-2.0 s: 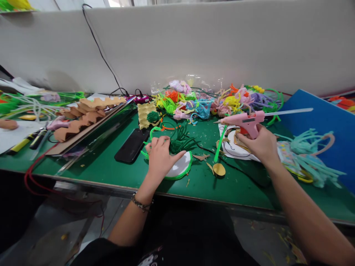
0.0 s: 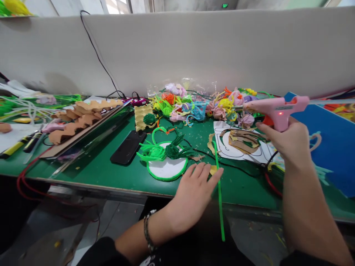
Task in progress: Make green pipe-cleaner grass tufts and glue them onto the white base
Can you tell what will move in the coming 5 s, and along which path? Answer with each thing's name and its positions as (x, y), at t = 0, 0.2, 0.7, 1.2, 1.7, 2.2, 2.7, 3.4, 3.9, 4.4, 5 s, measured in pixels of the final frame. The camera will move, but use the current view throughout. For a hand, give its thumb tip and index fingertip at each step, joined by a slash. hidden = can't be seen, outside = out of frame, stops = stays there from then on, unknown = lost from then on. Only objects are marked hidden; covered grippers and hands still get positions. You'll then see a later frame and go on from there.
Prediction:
pink hot glue gun: (277, 111) (278, 114) (259, 123) (235, 130) (220, 141) stops
dark green pipe-cleaner tuft: (177, 149) (177, 149) (180, 147) (180, 139) (177, 142) stops
left hand: (208, 185)/(219, 168) (189, 167)/(187, 153) (173, 157)/(179, 149) (184, 147)/(176, 147) (180, 143)/(173, 151) (180, 143)/(173, 150) (180, 143)/(172, 150) (179, 143)/(171, 151) (176, 143)/(171, 149) stops
right hand: (256, 124)/(270, 127) (254, 129)/(269, 132) (240, 137)/(253, 139) (220, 143)/(233, 145) (218, 152)/(226, 155) (219, 150)/(228, 153) (224, 150)/(229, 150) (223, 152)/(231, 153) (223, 150)/(228, 150) (216, 151)/(230, 155) (223, 149)/(227, 151)

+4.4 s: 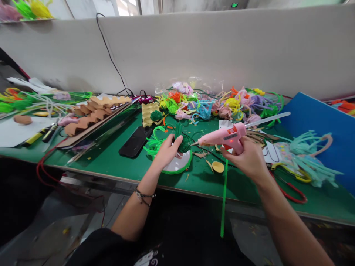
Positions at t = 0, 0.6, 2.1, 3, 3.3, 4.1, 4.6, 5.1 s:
pink hot glue gun: (226, 137) (225, 135) (226, 137) (227, 136) (227, 136) (229, 134) (226, 134) (220, 132)
right hand: (221, 147)/(234, 151) (228, 145)/(232, 147) (223, 145)/(227, 141) (223, 146)/(231, 146) (225, 145)/(232, 145) (226, 145)/(235, 147) (223, 144)/(232, 145) (226, 142)/(225, 139)

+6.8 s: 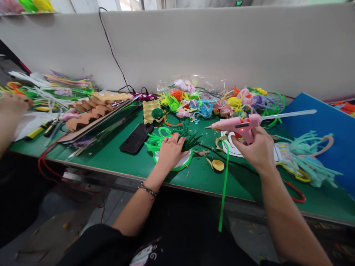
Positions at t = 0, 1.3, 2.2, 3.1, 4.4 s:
pink hot glue gun: (241, 126) (225, 127) (221, 131) stops
left hand: (187, 151)/(184, 141) (146, 140)/(146, 136) (165, 145)/(161, 132) (168, 150)/(163, 144) (157, 151)/(154, 132)
right hand: (232, 136)/(239, 135) (222, 133)/(231, 137) (182, 148)/(178, 141) (181, 148)/(178, 142) (218, 129)/(222, 132)

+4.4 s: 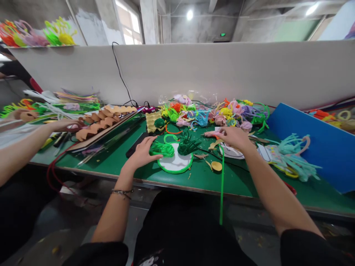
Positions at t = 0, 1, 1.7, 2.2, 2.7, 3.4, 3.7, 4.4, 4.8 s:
pink hot glue gun: (216, 135) (217, 133) (208, 117) (213, 109) (209, 104) (211, 103) (212, 103) (214, 103) (216, 98)
left hand: (161, 155)/(158, 138) (174, 166)/(172, 152) (184, 107)/(189, 104) (231, 68)/(241, 64) (222, 68)/(231, 64) (227, 69)/(236, 53) (231, 68)/(238, 69) (236, 70)/(223, 76) (223, 70)/(221, 59)
right hand: (214, 134)/(218, 137) (217, 132)/(218, 135) (214, 119)/(212, 115) (220, 110)/(217, 105) (216, 104)/(215, 100) (216, 105)/(216, 98) (218, 105)/(216, 99) (220, 105)/(219, 98) (221, 102)/(220, 98)

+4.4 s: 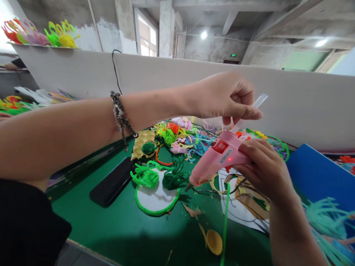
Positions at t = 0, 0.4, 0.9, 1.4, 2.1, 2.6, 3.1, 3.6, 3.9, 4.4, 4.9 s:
pink hot glue gun: (220, 155) (222, 141) (233, 133) (234, 134) (235, 142) (252, 131) (243, 130) (242, 129) (245, 129) (249, 129) (252, 128)
small yellow egg-carton cup: (214, 242) (214, 242) (214, 240) (215, 239) (203, 194) (195, 143) (198, 145) (201, 147) stops
left hand: (265, 121)/(239, 122) (238, 112)/(236, 92) (208, 265)/(214, 256) (215, 251)/(210, 237) (205, 202)/(202, 201) (195, 146)/(195, 146) (197, 149)/(203, 133) stops
right hand: (229, 163)/(227, 150) (229, 150)/(228, 142) (233, 142)/(240, 139) (233, 142)/(241, 139) (225, 156)/(241, 131) (242, 148)/(257, 138) (236, 145)/(251, 136) (239, 147)/(249, 127) (243, 145)/(254, 123) (248, 144)/(258, 121) (252, 144)/(265, 120)

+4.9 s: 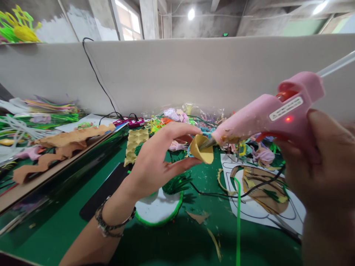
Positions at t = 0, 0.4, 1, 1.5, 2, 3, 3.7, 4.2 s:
pink hot glue gun: (275, 117) (280, 120) (284, 117) (283, 120) (287, 119) (275, 117) (273, 115) (275, 114)
small yellow egg-carton cup: (202, 149) (203, 151) (205, 152) (198, 146) (198, 146) (199, 147) (197, 144) (198, 143)
left hand: (200, 157)/(203, 133) (201, 159)/(204, 136) (199, 159)/(206, 135) (194, 151)/(201, 134) (193, 150)/(202, 134) (191, 152)/(203, 119) (192, 154)/(198, 120) (204, 158)/(203, 130)
right hand: (273, 138)/(304, 102) (272, 139)/(283, 112) (270, 141)/(313, 105) (276, 143)/(306, 104) (274, 140)/(278, 117) (252, 150)/(304, 107) (266, 142)/(306, 104) (266, 142)/(308, 104)

